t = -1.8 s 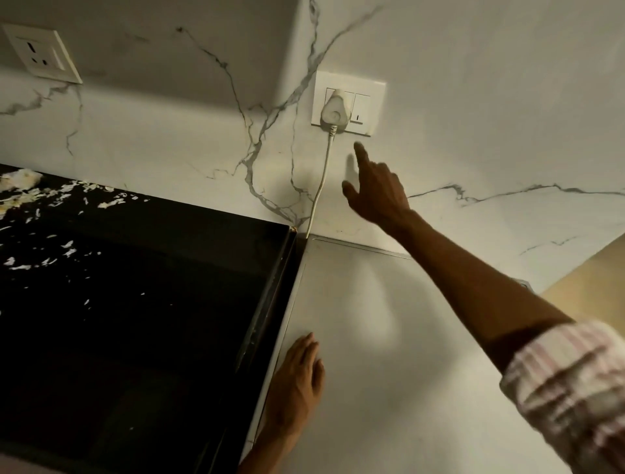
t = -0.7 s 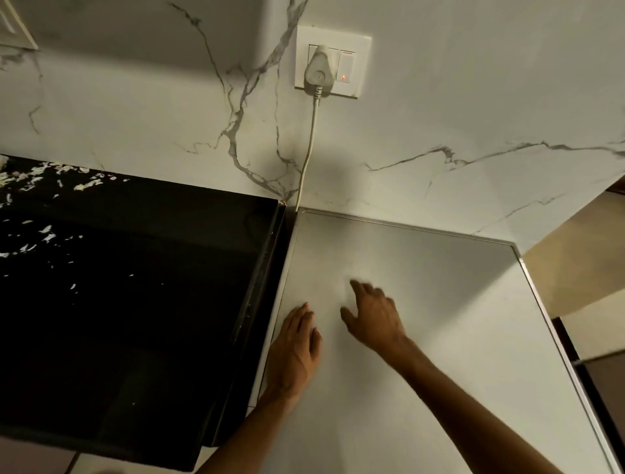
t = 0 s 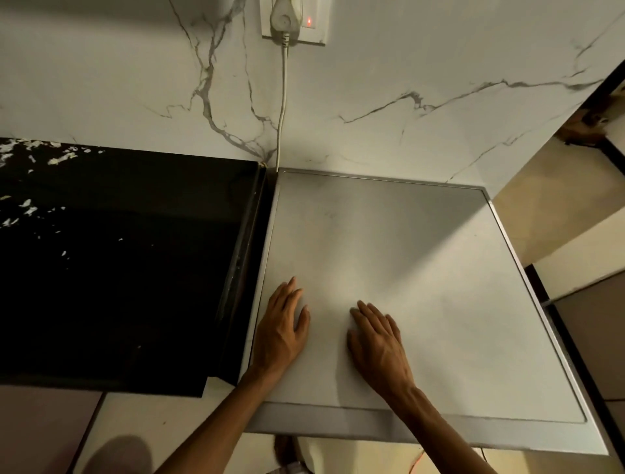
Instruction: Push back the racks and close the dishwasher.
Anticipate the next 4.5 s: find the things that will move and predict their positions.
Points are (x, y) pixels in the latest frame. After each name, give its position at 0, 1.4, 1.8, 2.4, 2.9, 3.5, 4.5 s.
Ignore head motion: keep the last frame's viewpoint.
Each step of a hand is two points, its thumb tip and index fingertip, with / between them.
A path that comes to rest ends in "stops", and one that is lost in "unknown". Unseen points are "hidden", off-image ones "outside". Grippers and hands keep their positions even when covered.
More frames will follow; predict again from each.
left hand: (308, 308)/(301, 289) (288, 448)/(282, 389) (274, 434)/(279, 387) (298, 447)/(279, 387) (299, 447)/(278, 385) (297, 439)/(274, 390) (300, 440)/(272, 395)
right hand: (352, 331)/(355, 313) (378, 413)/(382, 366) (382, 406)/(388, 390) (382, 409)/(389, 398) (383, 411)/(390, 401) (384, 409)/(391, 403) (385, 410)/(393, 412)

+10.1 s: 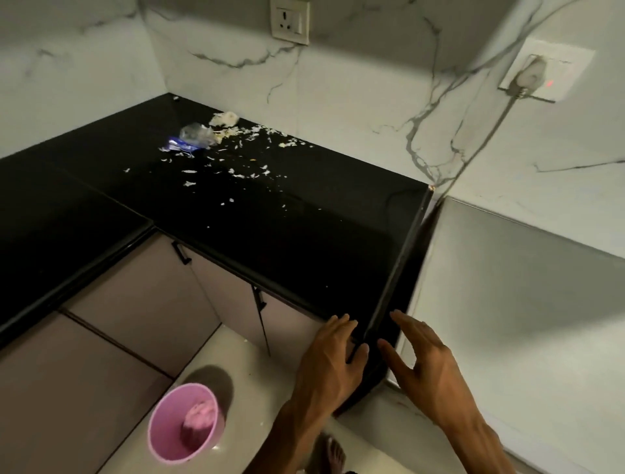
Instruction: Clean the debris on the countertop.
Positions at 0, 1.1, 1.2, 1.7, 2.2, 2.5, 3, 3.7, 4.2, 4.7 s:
left hand: (369, 344)/(354, 305) (271, 252)/(240, 248) (258, 245)/(227, 242) (240, 205)/(209, 192) (241, 201)/(212, 190) (241, 202)/(212, 190) (240, 201)/(211, 191) (233, 197)/(211, 190) (197, 179)/(174, 173) (201, 172)/(183, 168)
right hand: (380, 339)/(389, 308) (305, 270)/(340, 254) (301, 266)/(337, 251) (252, 200)/(278, 188) (300, 197)/(333, 198) (243, 187)/(262, 178) (260, 200)/(290, 190) (243, 202)/(271, 191) (236, 191)/(264, 178) (211, 208)/(218, 189)

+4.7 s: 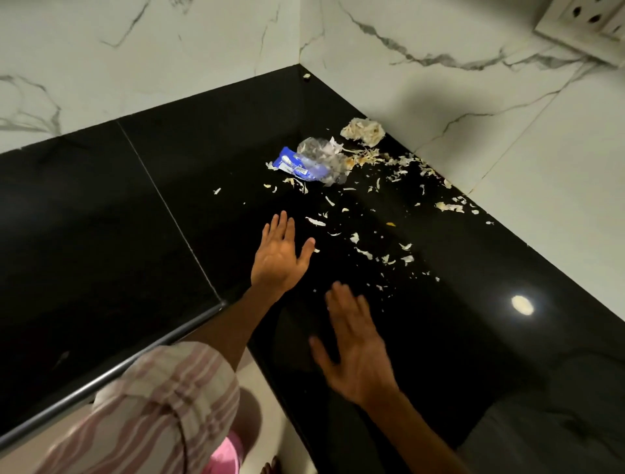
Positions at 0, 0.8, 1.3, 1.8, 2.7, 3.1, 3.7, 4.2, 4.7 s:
blue and clear plastic wrapper: (311, 163) (311, 163) (327, 167) (326, 171) (336, 174) (333, 170) (333, 191) (340, 196) (336, 208)
crumpled cream-colored wad: (363, 131) (363, 131) (363, 131) (363, 131) (363, 131) (363, 131) (354, 173) (347, 160) (344, 162)
pile of white peel scraps: (379, 193) (379, 193) (379, 193) (379, 193) (386, 198) (377, 187) (373, 201) (371, 194) (352, 196)
left hand: (311, 238)/(288, 215) (235, 190)/(201, 172) (307, 176)/(301, 153) (284, 187)/(259, 166) (322, 189)/(316, 159) (322, 187)/(314, 152) (319, 182)/(310, 147) (343, 156)/(332, 147) (348, 158)/(344, 153)
right hand: (312, 334)/(331, 290) (289, 264)/(304, 234) (289, 262)/(303, 232) (398, 282)/(451, 292) (423, 150)/(415, 155) (389, 117)/(382, 124) (377, 145)/(370, 151) (362, 149)/(374, 151) (353, 161)/(341, 162)

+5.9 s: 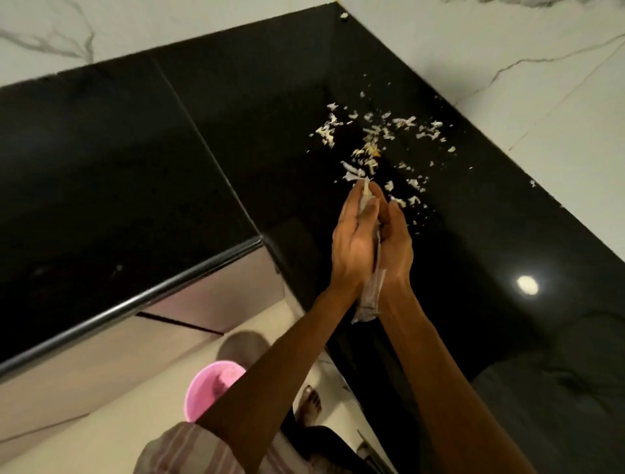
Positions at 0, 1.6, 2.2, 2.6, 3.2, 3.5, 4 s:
blue and clear plastic wrapper: (371, 283) (231, 386) (235, 395) stops
crumpled cream-colored wad: (366, 198) (215, 385) (203, 391) (203, 391) hidden hidden hidden
left hand: (371, 203)/(361, 185) (204, 389)/(210, 392) (202, 404)/(201, 390) (196, 421)/(191, 403) (202, 421)/(195, 394) (233, 388)/(226, 348) (336, 280)/(307, 240)
right hand: (385, 210)/(365, 196) (224, 387)/(225, 385) (207, 392)/(214, 385) (194, 410)/(204, 397) (191, 416)/(206, 395) (228, 378)/(241, 354) (357, 296)/(414, 269)

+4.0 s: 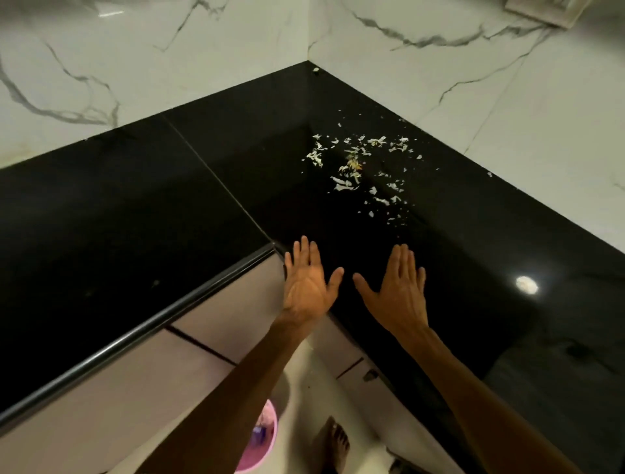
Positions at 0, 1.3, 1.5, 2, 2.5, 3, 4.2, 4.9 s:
pile of white peel scraps: (358, 166) (358, 166) (357, 158) (357, 145) (354, 143) (350, 139) (348, 144) (353, 151)
left hand: (340, 264)/(312, 237) (356, 169)/(337, 159) (357, 167)/(339, 158) (363, 167)/(340, 155) (362, 165)/(338, 155) (362, 162)/(339, 150) (334, 155)/(317, 139) (346, 131)/(344, 120)
right hand: (360, 274)/(403, 247) (361, 218)/(397, 216) (358, 179)/(378, 169) (427, 160)/(436, 154) (392, 121)/(381, 128) (371, 141)/(361, 138) (339, 171)/(381, 162) (339, 167)/(381, 157)

